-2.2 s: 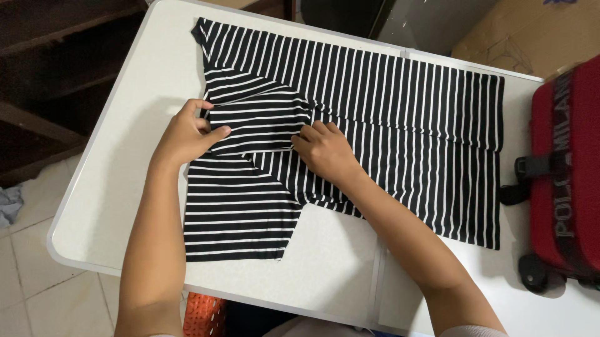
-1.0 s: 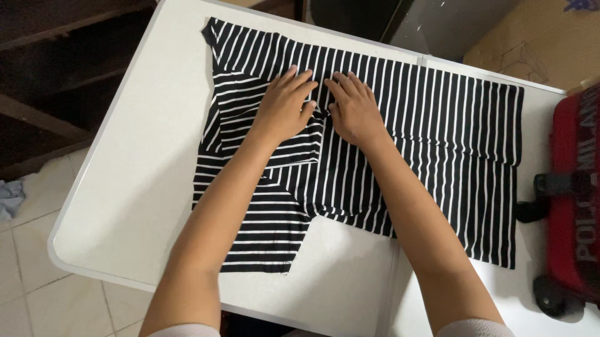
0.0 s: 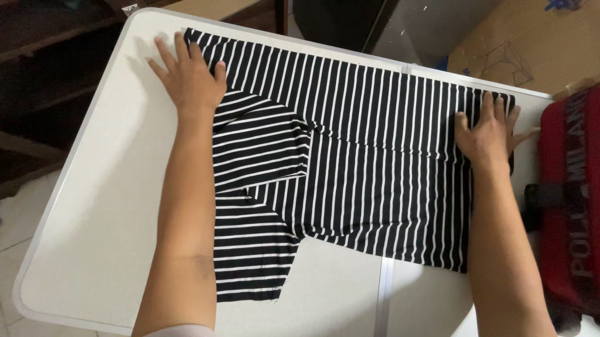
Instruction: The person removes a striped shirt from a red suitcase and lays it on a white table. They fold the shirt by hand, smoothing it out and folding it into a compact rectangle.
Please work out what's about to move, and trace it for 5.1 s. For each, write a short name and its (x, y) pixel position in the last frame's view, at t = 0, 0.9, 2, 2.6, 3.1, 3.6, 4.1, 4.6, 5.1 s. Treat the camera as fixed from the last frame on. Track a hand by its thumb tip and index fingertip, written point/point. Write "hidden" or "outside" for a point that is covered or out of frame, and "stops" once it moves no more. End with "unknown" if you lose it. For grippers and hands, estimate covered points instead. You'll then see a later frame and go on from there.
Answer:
black and white striped shirt: (339, 161) (336, 160) (352, 170) (341, 167) (346, 167) (343, 167) (340, 168) stops
left hand: (226, 63)/(200, 45) (273, 69)/(255, 40) (271, 215)/(280, 197) (281, 235)/(277, 185) (294, 239)/(296, 222) (306, 232)/(303, 225) (304, 229)/(301, 223) (307, 259)/(290, 240) (290, 251)/(302, 238)
right hand: (454, 114)/(486, 92) (426, 107)/(455, 80) (343, 206)/(346, 167) (422, 226)/(442, 188) (412, 244)/(417, 232) (344, 247)/(351, 240) (349, 260)/(348, 252) (340, 250)/(344, 242) (345, 264)/(343, 255)

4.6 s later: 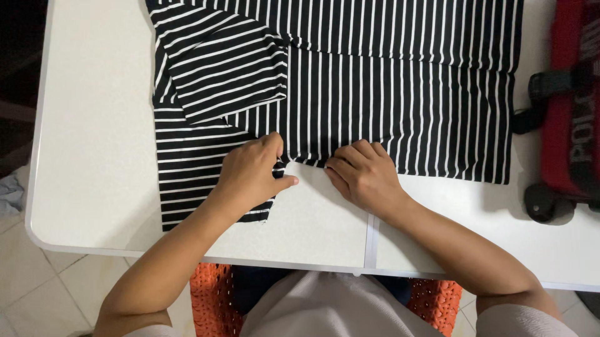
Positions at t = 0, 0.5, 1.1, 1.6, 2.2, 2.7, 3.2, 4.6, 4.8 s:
black and white striped shirt: (321, 81) (323, 84) (327, 88) (330, 92) (324, 80) (314, 80) (321, 78) (325, 71) (329, 78)
left hand: (297, 180)/(277, 161) (279, 173)/(290, 160) (280, 174)/(291, 167) (314, 145)/(308, 123) (306, 89)/(281, 39) (301, 85)/(274, 38) (370, 169)/(371, 92) (342, 139)/(340, 89) (305, 137)/(312, 107)
right hand: (330, 169)/(334, 162) (337, 183)/(334, 174) (332, 178)/(334, 173) (355, 138)/(357, 124) (407, 122)/(426, 85) (449, 117)/(482, 87) (362, 114)/(368, 72) (428, 114)/(455, 75) (450, 119)/(483, 91)

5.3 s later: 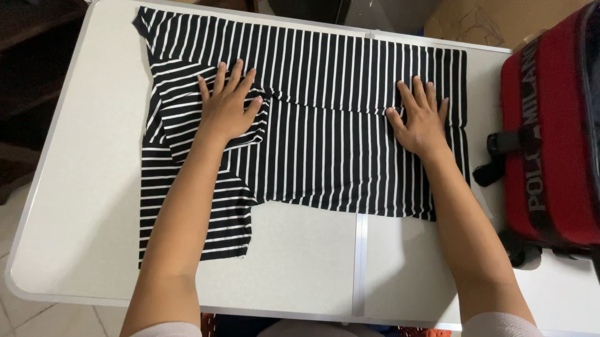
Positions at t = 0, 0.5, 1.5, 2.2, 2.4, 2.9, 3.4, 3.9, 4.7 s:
black and white striped shirt: (300, 125) (303, 116) (301, 119) (300, 119) (298, 119) (301, 128) (297, 127) (295, 127) (291, 116)
left hand: (258, 97)/(254, 72) (261, 92)/(247, 64) (326, 121)/(323, 93) (354, 170)/(352, 132) (328, 178)/(324, 140) (231, 231)/(239, 205) (140, 235)/(162, 223) (168, 255)/(169, 252) (145, 89)/(154, 99)
right hand: (390, 112)/(403, 83) (402, 106)/(420, 80) (365, 125)/(380, 94) (365, 161)/(385, 127) (378, 160)/(395, 126) (386, 165)/(390, 144) (254, 236)/(236, 224) (258, 244)/(251, 238) (245, 77)/(251, 78)

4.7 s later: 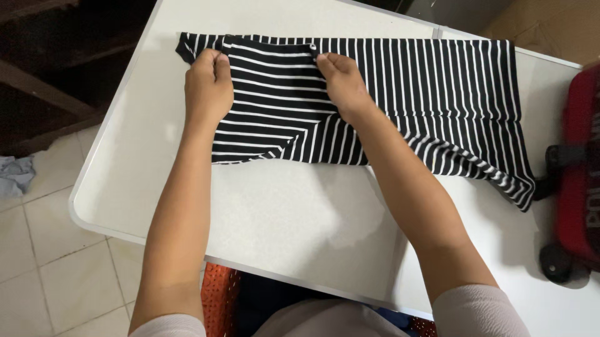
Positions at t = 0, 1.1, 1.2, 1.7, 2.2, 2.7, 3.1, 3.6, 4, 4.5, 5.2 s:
black and white striped shirt: (354, 105) (329, 101) (329, 100) (330, 99) (330, 98) (327, 93) (320, 91) (320, 89) (333, 92) (340, 98) (346, 99)
left hand: (222, 56)/(227, 67) (237, 48)/(232, 37) (268, 57)/(259, 43) (284, 51)/(268, 41) (270, 43)/(247, 53) (279, 33)/(255, 33) (257, 24)/(237, 40) (256, 27)/(243, 27) (215, 25)/(199, 19) (222, 27)/(208, 15) (382, 136)/(382, 112)
right hand: (317, 59)/(319, 61) (465, 190)/(464, 180) (476, 179)/(472, 173) (475, 172)/(487, 160) (487, 171)/(496, 162) (494, 132)/(514, 119) (485, 121)/(504, 108) (481, 121)/(502, 105) (451, 131)/(464, 109) (439, 149)/(450, 117) (409, 145)/(436, 112)

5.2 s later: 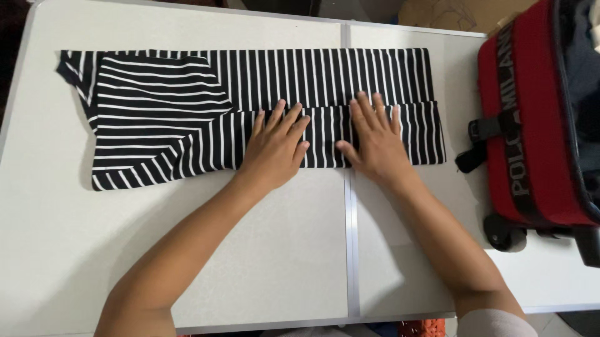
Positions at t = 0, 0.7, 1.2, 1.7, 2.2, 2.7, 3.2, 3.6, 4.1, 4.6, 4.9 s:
left hand: (307, 142)/(302, 116) (258, 138)/(230, 98) (252, 95)/(226, 68) (303, 78)/(279, 51) stops
right hand: (338, 143)/(356, 102) (389, 129)/(415, 94) (312, 99)/(329, 63) (334, 70)/(355, 38) (400, 64)/(423, 42) (424, 53)/(427, 47) (434, 43)/(444, 36) (435, 47)/(441, 39) (343, 72)/(356, 52) (390, 57)/(401, 40) (381, 59)/(385, 45)

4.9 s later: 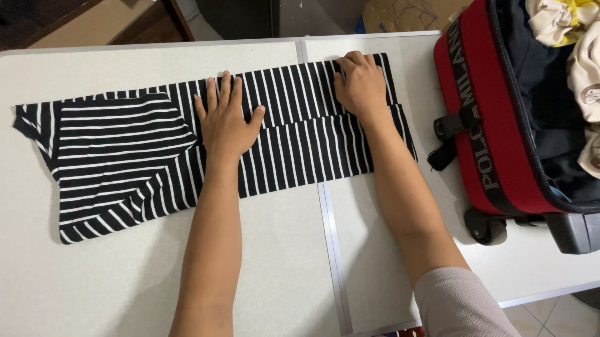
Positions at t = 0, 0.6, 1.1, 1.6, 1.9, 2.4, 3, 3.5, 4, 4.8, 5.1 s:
left hand: (261, 107)/(237, 80) (261, 107)/(237, 81) (259, 109)/(235, 82) (257, 108)/(232, 80) (255, 108)/(232, 79) (224, 96)/(193, 77) (326, 165)/(324, 134) (212, 179)/(195, 147) (118, 187)/(88, 161) (66, 237)/(54, 233) (57, 234)/(54, 234)
right hand: (339, 75)/(341, 61) (323, 86)/(334, 54) (354, 69)/(377, 40) (259, 168)/(263, 121) (309, 146)/(316, 106) (356, 118)/(372, 85) (355, 120)/(370, 90) (356, 119)/(381, 89) (362, 122)/(383, 91) (288, 197)/(291, 191) (289, 197)/(292, 188)

